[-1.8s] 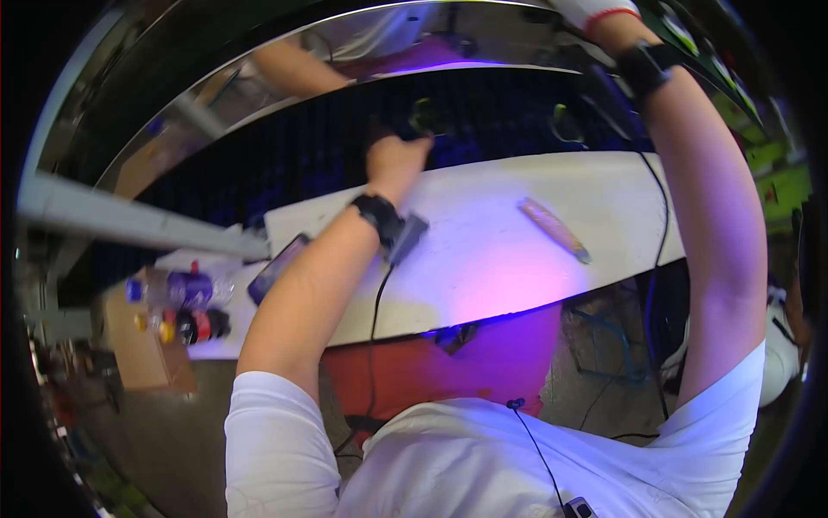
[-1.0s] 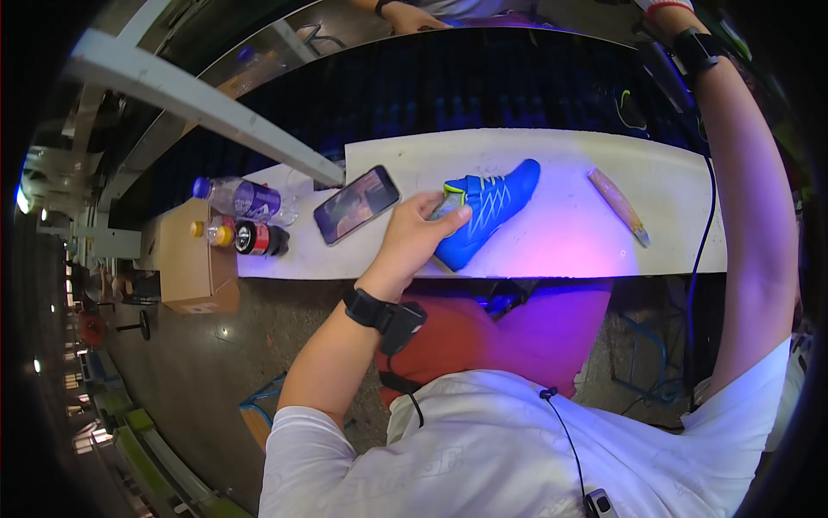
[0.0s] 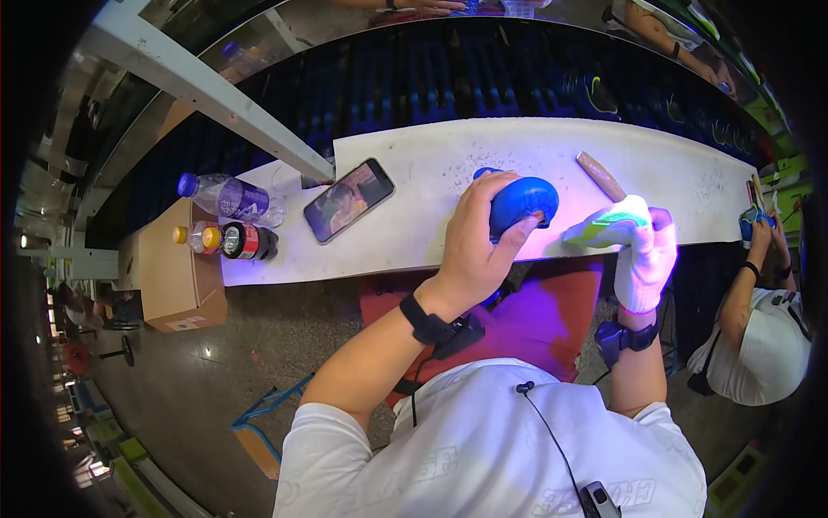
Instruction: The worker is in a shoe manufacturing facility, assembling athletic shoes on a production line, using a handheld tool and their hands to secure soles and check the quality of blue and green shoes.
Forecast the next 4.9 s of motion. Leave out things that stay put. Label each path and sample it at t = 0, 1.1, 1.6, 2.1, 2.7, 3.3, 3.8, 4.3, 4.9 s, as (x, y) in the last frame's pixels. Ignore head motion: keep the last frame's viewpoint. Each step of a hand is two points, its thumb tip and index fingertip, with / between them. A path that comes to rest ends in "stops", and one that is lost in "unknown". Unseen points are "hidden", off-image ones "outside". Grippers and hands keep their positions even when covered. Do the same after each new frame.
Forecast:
blue shoe upper: (520, 202) (518, 244) (499, 238) (457, 256) (432, 261) (540, 251) (535, 255) (546, 256) (573, 248)
white and green sole: (608, 225) (531, 289) (500, 285) (451, 300) (442, 299) (562, 291) (554, 303) (567, 304) (583, 276)
left hand: (535, 220)/(513, 186) (521, 309)/(489, 290) (482, 285)/(479, 255) (463, 329)/(442, 272) (440, 307)/(396, 241) (520, 310)/(529, 258) (530, 307)/(509, 281) (558, 311)/(535, 289) (552, 280)/(559, 256)
right hand: (636, 225)/(635, 220) (536, 307)/(558, 280) (489, 300)/(531, 280) (474, 295)/(497, 267) (453, 292)/(463, 280) (539, 325)/(564, 252) (535, 328)/(560, 266) (545, 326)/(570, 278) (587, 291)/(592, 258)

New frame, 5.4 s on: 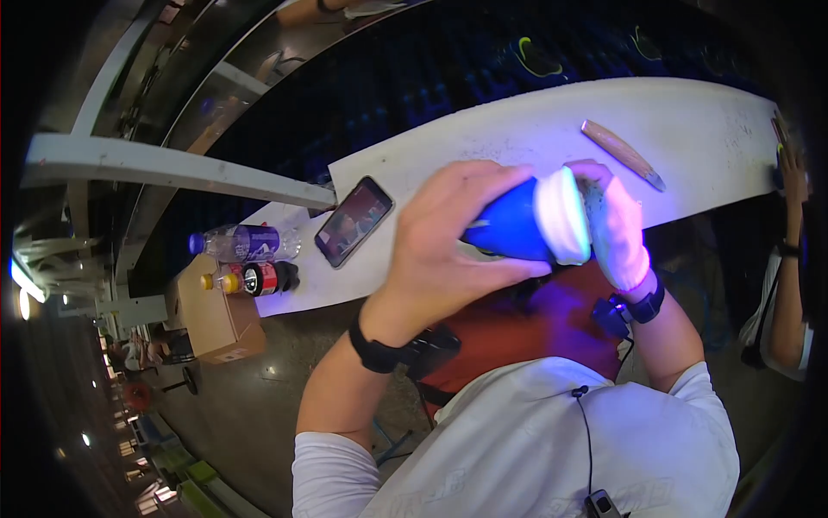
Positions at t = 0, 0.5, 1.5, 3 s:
blue shoe upper: (508, 223) (477, 212) (540, 282) hidden
white and green sole: (564, 216) (530, 164) (572, 286) hidden
left hand: (532, 268)/(523, 171) (505, 241)/(475, 203) (522, 300)/(539, 228) (516, 423)/(555, 357)
right hand: (594, 210)/(571, 182) (523, 110)/(505, 132) (561, 316)/(561, 222) outside

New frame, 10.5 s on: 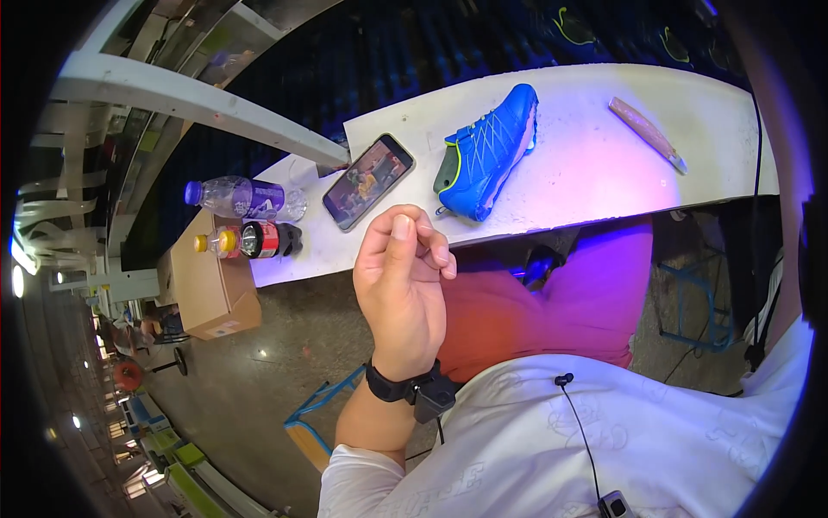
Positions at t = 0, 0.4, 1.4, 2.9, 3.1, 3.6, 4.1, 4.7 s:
blue shoe upper: (489, 153) (489, 153) (489, 153) (553, 170) (559, 182) (579, 195) (576, 202) (538, 208)
white and green sole: hidden hidden (672, 199) (653, 201) (633, 230) (580, 251) (575, 269) (511, 269)
left hand: (394, 221)/(416, 215) (437, 227)/(454, 222) (498, 206)/(516, 202) (570, 193)/(547, 141) (561, 215)/(539, 200) (565, 275)/(532, 250) (563, 296)/(520, 271) (502, 273)/(486, 234)

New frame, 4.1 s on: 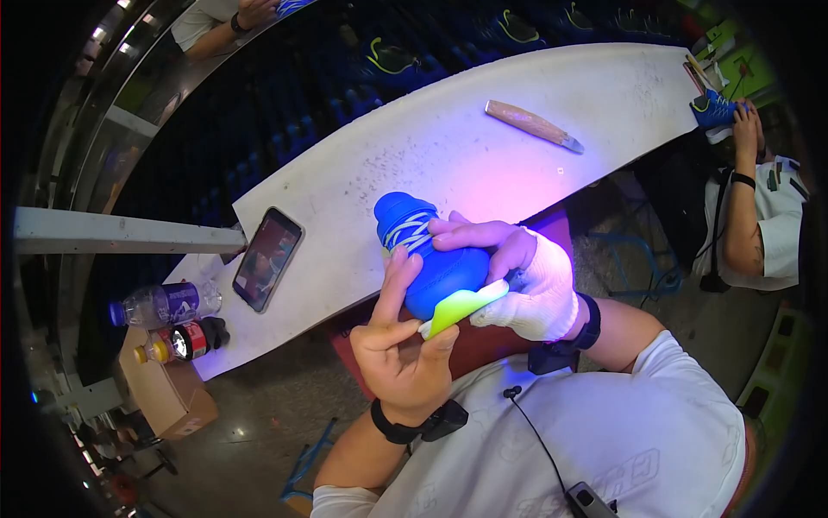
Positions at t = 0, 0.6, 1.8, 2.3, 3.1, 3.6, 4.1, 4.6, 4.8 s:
blue shoe upper: (430, 256) (395, 270) (423, 232) (385, 230) (504, 177) (383, 194) (365, 220) (466, 219) (497, 255)
white and green sole: (463, 306) (397, 328) (421, 273) (438, 264) (515, 205) (422, 168) (359, 161) (458, 182) (499, 235)
left hand: (458, 337)/(411, 323) (388, 338)/(365, 302) (399, 301)/(372, 242) (492, 272)/(456, 261) (480, 240)/(465, 208) (425, 234)/(385, 149) (401, 236)/(353, 213) (501, 241)/(439, 186) (507, 272)/(483, 207)
right hand: (474, 325)/(494, 283) (424, 316)/(434, 286) (433, 282)/(452, 225) (486, 304)/(475, 226) (527, 227)/(515, 184) (421, 160)/(394, 128) (341, 132)/(330, 149) (508, 154)/(432, 126) (527, 270)/(489, 214)

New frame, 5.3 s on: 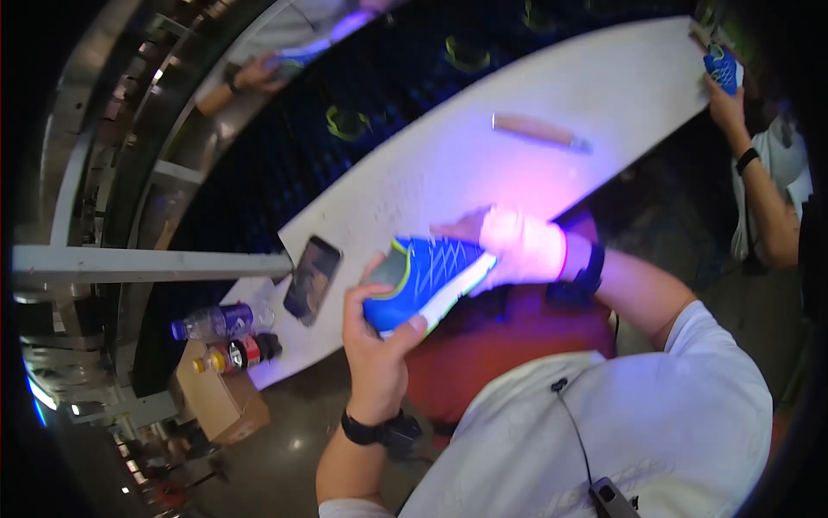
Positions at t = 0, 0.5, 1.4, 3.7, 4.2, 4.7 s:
blue shoe upper: (424, 278) (47, 290) (47, 290) (47, 290) (47, 290) hidden
blue shoe upper: (345, 123) (345, 123) (365, 138) (415, 197) (419, 190) (416, 191)
white and green sole: outside outside outside hidden (502, 165) (498, 158)
left hand: (431, 319)/(394, 281) (373, 339)/(317, 291) (386, 129)/(355, 153) (431, 224)/(425, 201) (440, 220)/(424, 191) (434, 240)/(414, 181)

